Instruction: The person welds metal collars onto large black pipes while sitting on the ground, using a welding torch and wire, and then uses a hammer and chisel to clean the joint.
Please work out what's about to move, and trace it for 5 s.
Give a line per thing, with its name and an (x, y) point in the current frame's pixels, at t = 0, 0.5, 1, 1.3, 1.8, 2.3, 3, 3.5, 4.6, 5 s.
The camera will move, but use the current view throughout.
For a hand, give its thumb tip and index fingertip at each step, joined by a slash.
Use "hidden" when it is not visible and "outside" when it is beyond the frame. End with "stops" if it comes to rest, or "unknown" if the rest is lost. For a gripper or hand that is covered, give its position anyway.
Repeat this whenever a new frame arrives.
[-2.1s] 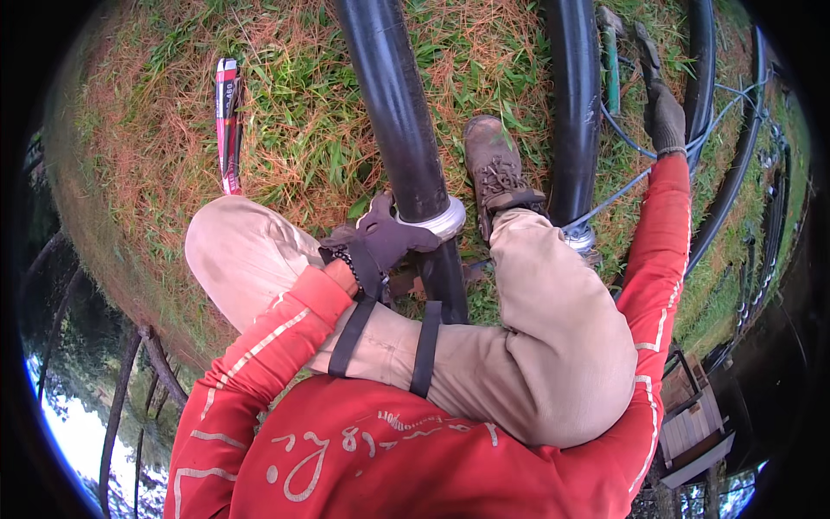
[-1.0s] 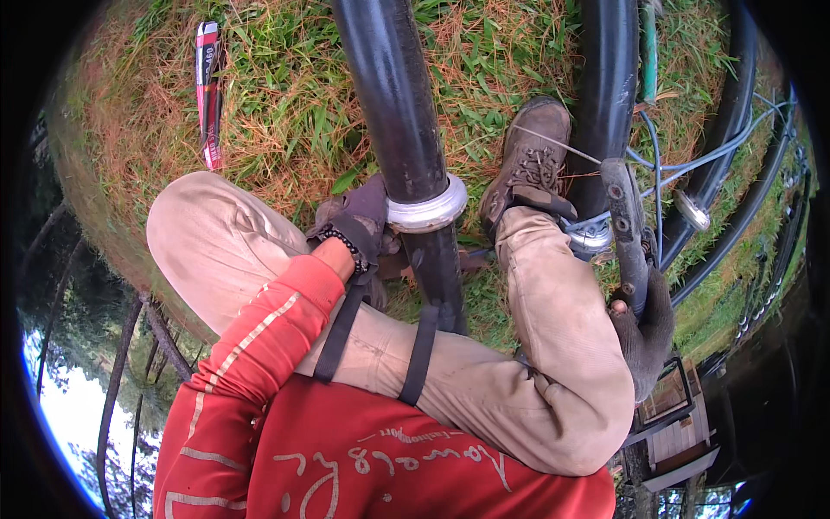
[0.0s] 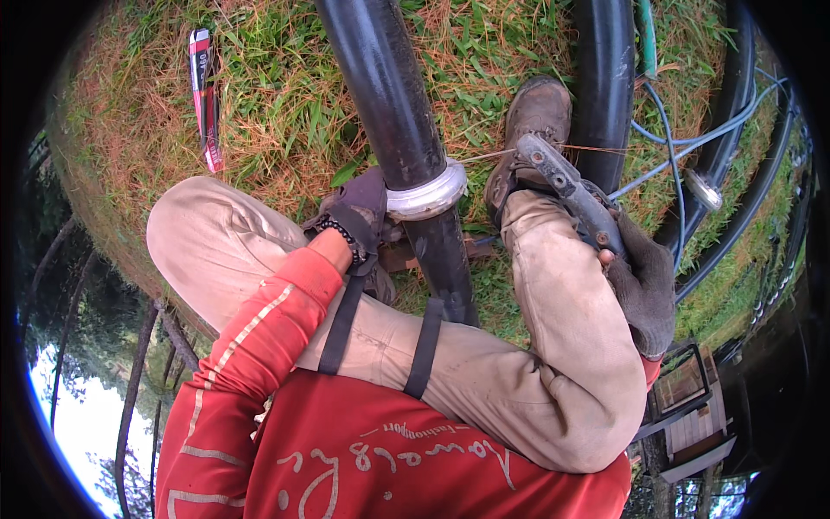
left hand: (396, 180)/(405, 185) (390, 171)/(399, 182) (395, 172)/(402, 183) (391, 182)/(393, 184) (395, 190)/(391, 181) (393, 178)/(398, 182) (391, 183)/(394, 181) (390, 201)/(389, 179) (402, 192)/(400, 183) (407, 206)/(400, 184)
right hand: (604, 250)/(615, 214) (605, 251)/(613, 214) (601, 252)/(609, 214) (603, 256)/(617, 213) (607, 264)/(617, 211) (620, 256)/(639, 215) (603, 264)/(619, 218) stops

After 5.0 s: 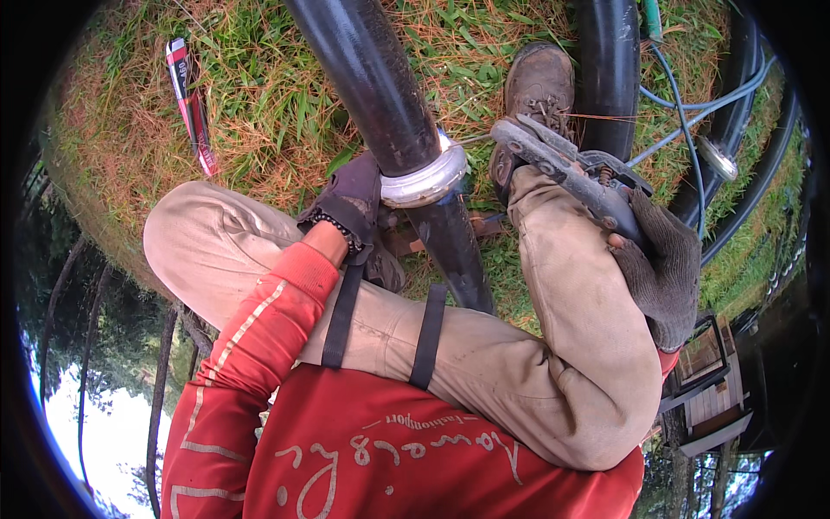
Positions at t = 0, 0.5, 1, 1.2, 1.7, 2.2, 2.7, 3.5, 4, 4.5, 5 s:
welding electrode holder: (568, 173) (571, 170) (566, 171) (565, 172) (564, 172) (581, 159) (568, 168) (566, 169) (565, 166) (581, 137) (601, 86)
left hand: (406, 189)/(398, 166) (395, 185)/(392, 162) (400, 171)/(398, 170) (401, 175)/(398, 171) (395, 184)/(392, 165) (401, 173)/(397, 165) (397, 187)/(395, 161) (399, 178)/(398, 169) (395, 181)/(390, 158) (405, 182)/(395, 163) (390, 149)/(411, 161)
right hand: (614, 242)/(631, 189) (617, 239)/(633, 190) (614, 241)/(632, 188) (615, 241)/(631, 188) (614, 239)/(630, 186) (624, 233)/(639, 185) (617, 238)/(632, 184) (611, 236)/(628, 183) (617, 232)/(629, 180) (618, 220)/(639, 178) (618, 169)/(634, 133)

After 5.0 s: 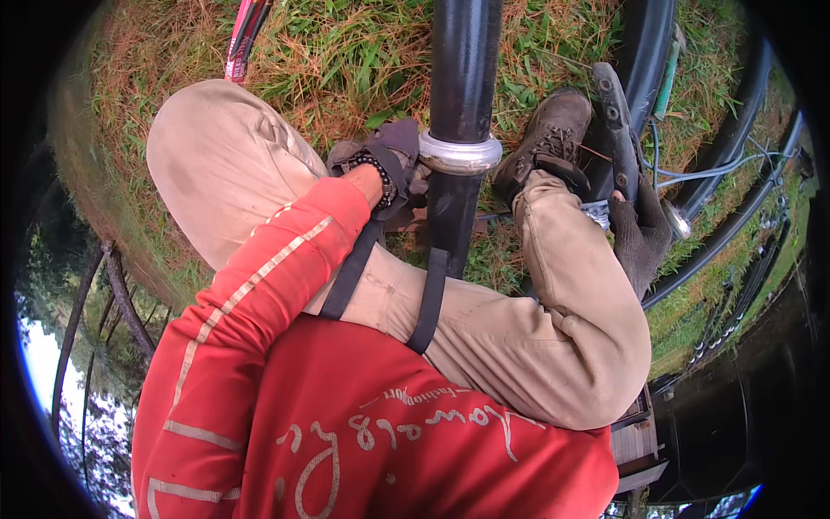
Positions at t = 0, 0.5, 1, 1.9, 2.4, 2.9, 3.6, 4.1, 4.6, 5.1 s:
welding electrode holder: (617, 132) (638, 119) (642, 113) (636, 98) (640, 111) (638, 108) (657, 113) (642, 128) (660, 109) (560, 162)
left hand: (413, 128)/(426, 145) (416, 120)/(424, 138) (407, 113)/(402, 118) (412, 108)/(402, 113) (439, 113)/(465, 125) (456, 121)/(473, 130) (442, 147)/(435, 134) (561, 280)/(576, 233) outside outside
right hand: (614, 193)/(630, 172) (622, 176)/(634, 159) (627, 167)/(636, 153) (631, 160)/(643, 140) (631, 172)/(642, 151) (626, 171)/(639, 150) (651, 188)/(670, 164) (677, 239)/(712, 180) (685, 213)/(714, 167) (615, 234)/(628, 167)

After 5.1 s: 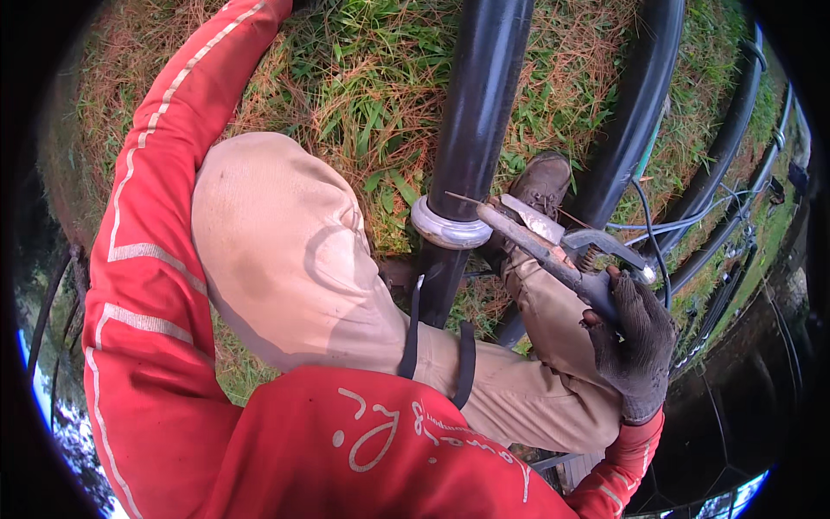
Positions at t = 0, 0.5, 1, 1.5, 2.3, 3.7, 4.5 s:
welding electrode holder: (554, 257) (546, 257) (538, 260) (514, 269) (520, 250) (522, 247) (521, 240)
left hand: outside (285, 43)/(286, 33) (321, 173)/(325, 149) (337, 176)/(344, 155) (345, 179)/(353, 158) unknown
right hand: (594, 319)/(613, 268) (591, 315)/(604, 265) (594, 315)/(599, 271) (578, 327)/(582, 281) (567, 310)/(573, 259) (576, 307)/(578, 254) (572, 303)/(579, 252)

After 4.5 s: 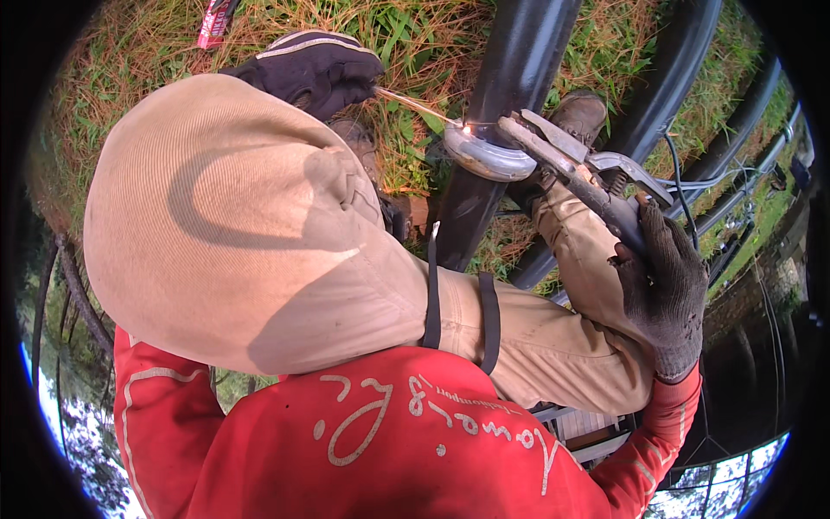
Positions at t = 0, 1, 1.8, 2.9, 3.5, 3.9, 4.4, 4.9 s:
right hand: (629, 254)/(642, 198) (626, 249)/(633, 192) (628, 250)/(637, 190) (627, 249)/(635, 191) (631, 248)/(637, 188) (627, 248)/(635, 187) stops

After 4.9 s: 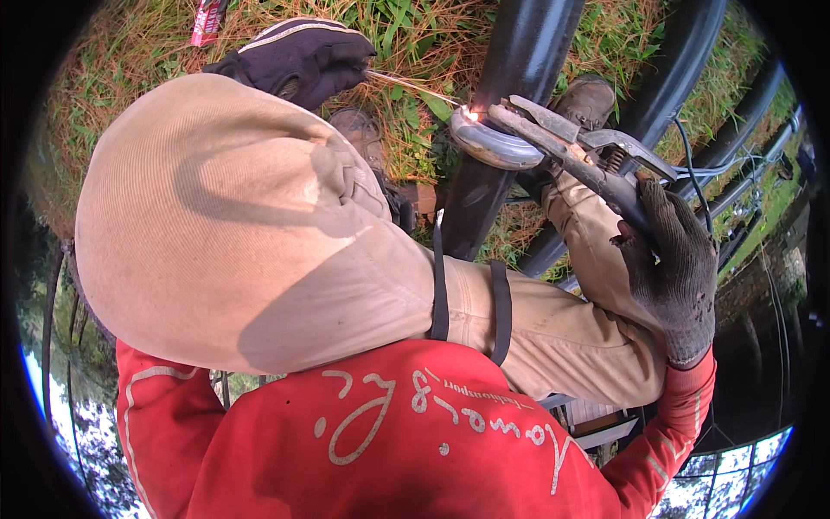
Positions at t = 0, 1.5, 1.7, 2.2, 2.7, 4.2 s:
welding electrode holder: (572, 161) (606, 174) (600, 170) (600, 173) (598, 170) (594, 165)
thin filler rod: (411, 87) (488, 115) (488, 119) (482, 120) (473, 112) (484, 114)
left hand: (355, 80)/(366, 55) (429, 80)/(428, 68) (439, 80)/(437, 69) (441, 84)/(457, 62) (448, 84)/(457, 65) (438, 81)/(447, 64)
right hand: (636, 234)/(643, 174) (631, 226)/(649, 190) (625, 223)/(643, 186) (625, 227)/(643, 187) (627, 225)/(645, 186) (620, 226)/(637, 183)

